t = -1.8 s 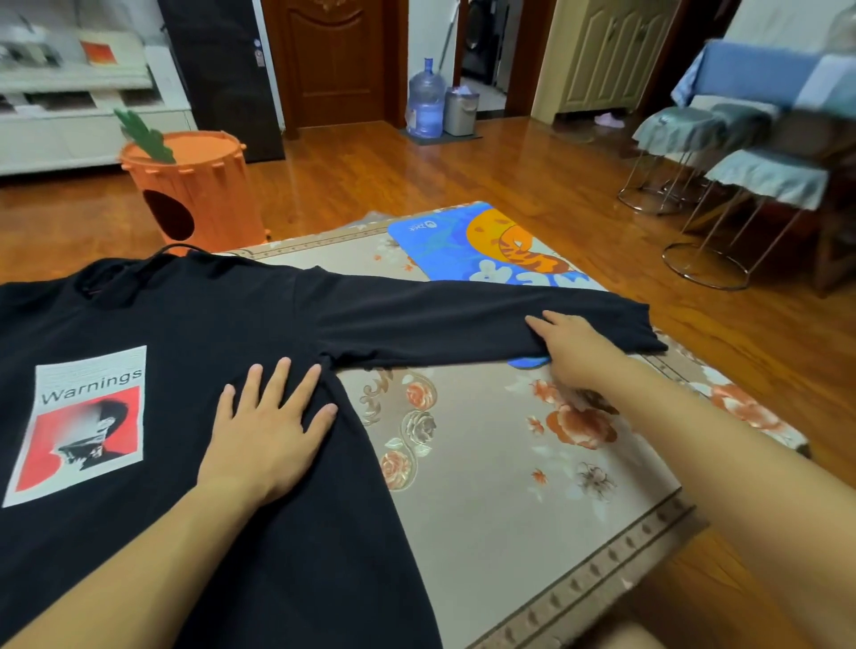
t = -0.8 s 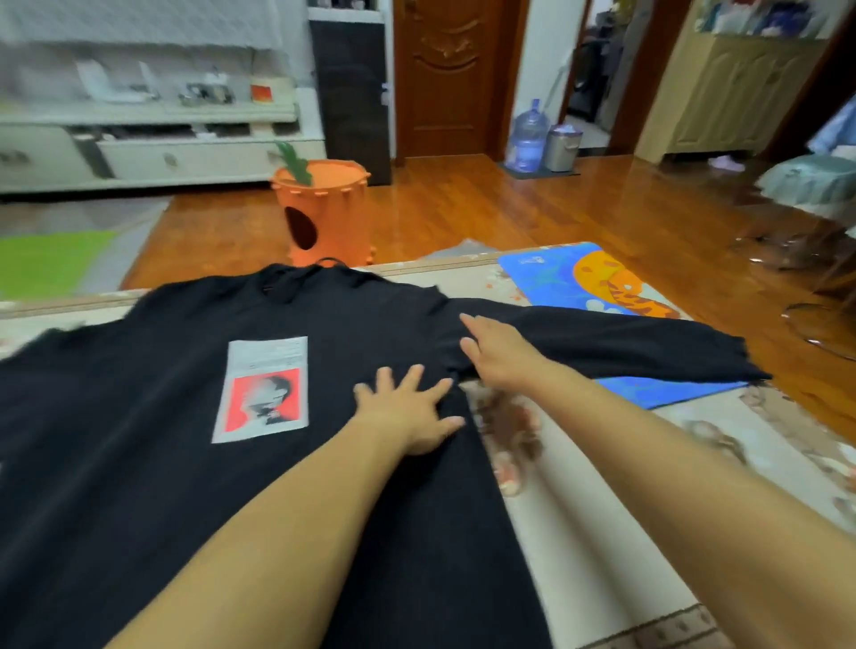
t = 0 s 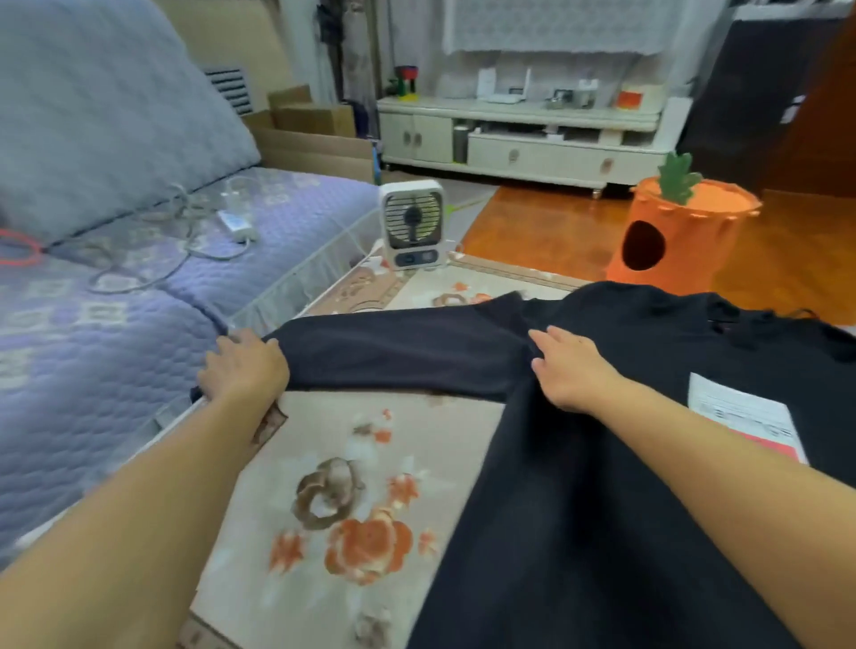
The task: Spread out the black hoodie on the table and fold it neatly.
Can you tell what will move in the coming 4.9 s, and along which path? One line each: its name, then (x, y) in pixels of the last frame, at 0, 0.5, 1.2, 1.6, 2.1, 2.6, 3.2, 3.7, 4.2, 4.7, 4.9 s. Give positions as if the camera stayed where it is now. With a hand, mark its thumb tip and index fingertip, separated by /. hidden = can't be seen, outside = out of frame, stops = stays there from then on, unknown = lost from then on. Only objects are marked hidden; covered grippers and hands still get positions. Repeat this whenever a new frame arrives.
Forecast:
black hoodie: (669, 488) (596, 444) (717, 503) (704, 485) (738, 493) (722, 492) (712, 492) (706, 483) (734, 486) (704, 470) (698, 457)
left hand: (266, 341)/(237, 344) (180, 342)/(157, 336) (648, 405)/(626, 364) (631, 382)/(639, 396) (623, 391)/(636, 397) (627, 409)/(627, 399) (628, 410)/(625, 400) (629, 410)/(626, 399) (649, 391)/(635, 394) (674, 326)/(669, 335) (645, 309)/(649, 321)
right hand: (537, 355)/(532, 327) (510, 308)/(516, 277) (840, 391)/outside (727, 319)/(710, 321) (704, 396)/(725, 401) (781, 347)/(789, 356) (755, 287)/(744, 290) (726, 279)/(717, 287) (778, 377)/(728, 338) (750, 321)/(734, 285) (692, 310)/(668, 285)

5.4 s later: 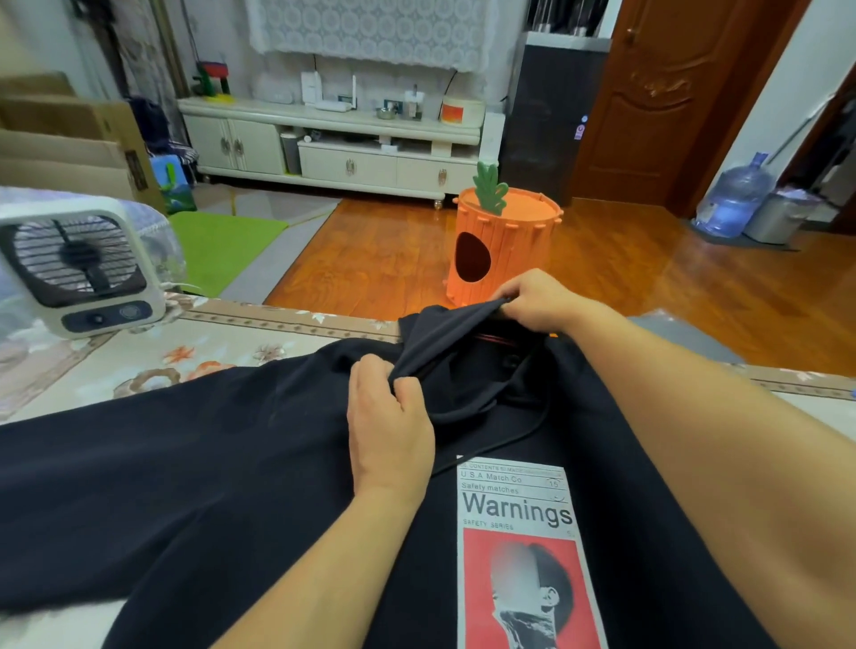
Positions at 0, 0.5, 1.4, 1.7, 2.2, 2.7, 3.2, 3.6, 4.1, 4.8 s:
black hoodie: (488, 549) (508, 555) (535, 596) (540, 633) outside (524, 632) outside outside outside outside
left hand: (394, 381)/(398, 391) (382, 377)/(391, 390) (435, 318)/(452, 295) (348, 334)/(355, 317) (357, 491)/(395, 456) (507, 426)/(473, 380) (521, 349)/(516, 362) (319, 575)/(320, 606) (418, 521)/(325, 418) (612, 611)/(512, 509)
right hand: (499, 313)/(488, 317) (610, 206)/(608, 167) (769, 302)/(756, 269) (747, 396)/(701, 341) (701, 518)/(670, 483) (624, 431)/(634, 386) (754, 423)/(742, 421) outside (700, 539)/(719, 478) (720, 538)/(744, 526)

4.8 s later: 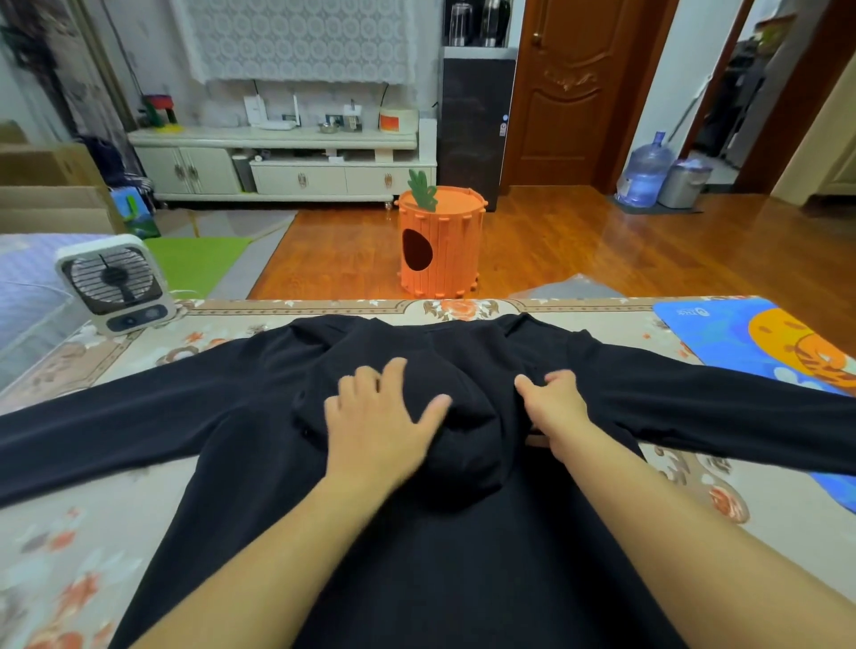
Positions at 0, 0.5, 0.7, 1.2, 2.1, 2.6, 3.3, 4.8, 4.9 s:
black hoodie: (436, 482) (429, 479) (424, 479) (429, 474) (426, 480) (428, 470) (421, 492) (407, 499) (423, 493)
left hand: (439, 396)/(398, 368) (358, 393)/(349, 412) (328, 356)/(314, 376) (315, 368)/(315, 391) (324, 378)/(314, 426) (310, 371)/(321, 372) (401, 427)/(385, 440) (330, 382)/(303, 420) (319, 395)/(305, 405)
right hand: (516, 376)/(542, 375) (508, 350)/(534, 367) (485, 356)/(508, 383) (533, 357)/(540, 369) (532, 382)/(532, 382) (532, 353)/(533, 362) (484, 417)/(479, 421) (439, 499)/(406, 466) (475, 452)/(455, 426)

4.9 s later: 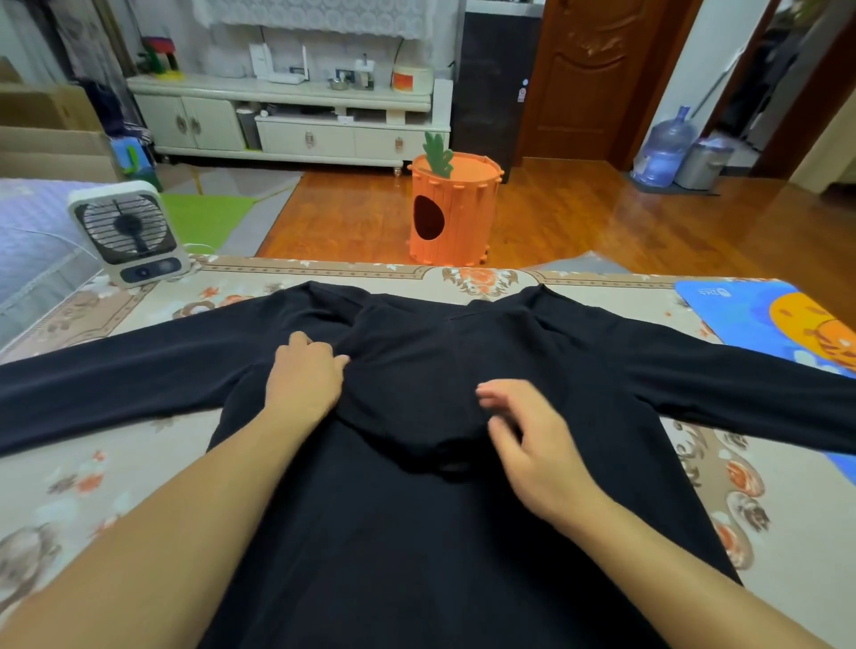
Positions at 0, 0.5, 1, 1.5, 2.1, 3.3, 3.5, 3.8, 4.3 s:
black hoodie: (441, 455) (459, 459) (441, 453) (444, 446) (447, 433) (436, 434) (440, 441) (436, 450) (430, 459)
left hand: (341, 355)/(325, 364) (476, 423)/(463, 426) (354, 339)/(331, 342) (332, 336)/(312, 340) (350, 289)/(326, 312) (410, 385)/(400, 352) stops
right hand: (503, 416)/(484, 390) (557, 344)/(563, 332) (547, 342)/(563, 346) (551, 363)/(558, 374) (551, 327)/(562, 324) (457, 391)/(463, 386) (478, 411)/(492, 405) (445, 408)/(472, 421) (455, 463)/(459, 458)

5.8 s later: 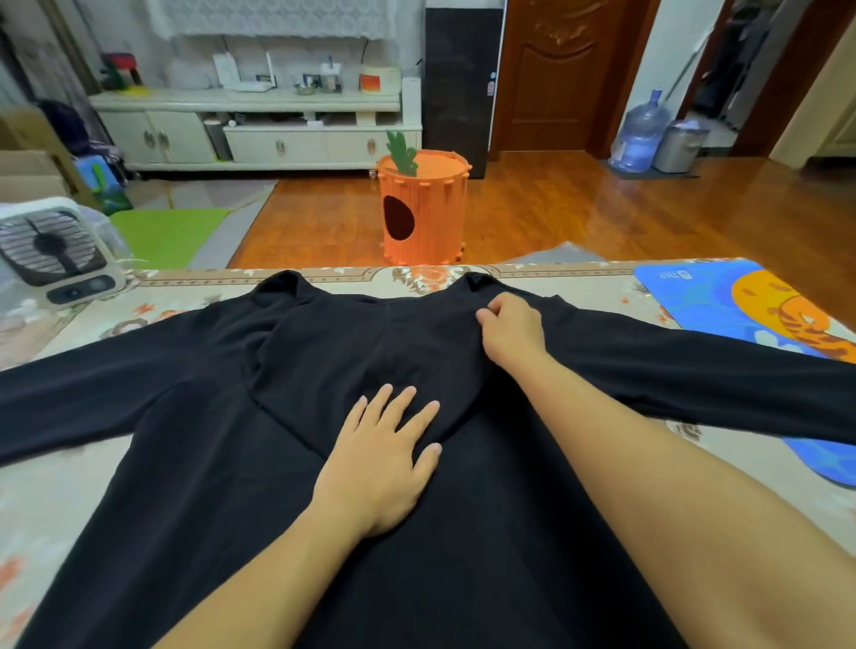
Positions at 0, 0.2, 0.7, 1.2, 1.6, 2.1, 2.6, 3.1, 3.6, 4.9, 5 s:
black hoodie: (374, 462) (378, 461) (422, 443) (482, 436) (444, 451) (399, 542) (364, 531) (385, 504) (380, 480) (253, 472) (246, 446)
left hand: (434, 440)/(433, 394) (435, 443)/(434, 394) (577, 405)/(551, 377) (624, 428)/(608, 382) (641, 372)/(606, 358) (271, 464)/(302, 468) (222, 495)/(242, 479) (385, 518)/(397, 458) (382, 521)/(391, 453) outside outside
right hand: (487, 311)/(489, 318) (502, 334)/(506, 327) (788, 419)/(789, 398) outside outside (494, 532)/(445, 476) (595, 393)/(586, 371) (587, 400)/(547, 362) (489, 323)/(505, 306) (61, 442)/(78, 385) (73, 448)/(88, 402)

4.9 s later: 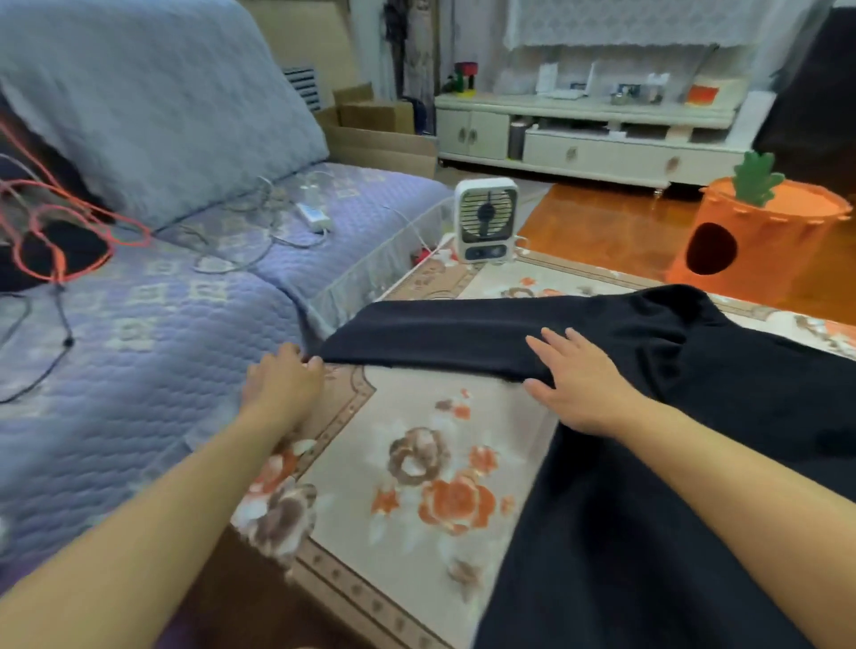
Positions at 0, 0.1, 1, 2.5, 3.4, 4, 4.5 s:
black hoodie: (695, 482) (677, 450) (777, 523) (833, 596) (785, 545) (788, 514) (791, 517)
left hand: (313, 358)/(296, 361) (313, 348)/(289, 357) (456, 219)/(475, 174) (564, 388)/(583, 376) (614, 400)/(617, 379) (630, 401)/(624, 373) (588, 379)/(563, 384)
right hand: (525, 377)/(531, 335) (518, 383)/(521, 349) (607, 217)/(580, 244) outside (786, 386)/(795, 341) (644, 333)/(640, 321) (798, 362)/(832, 370)

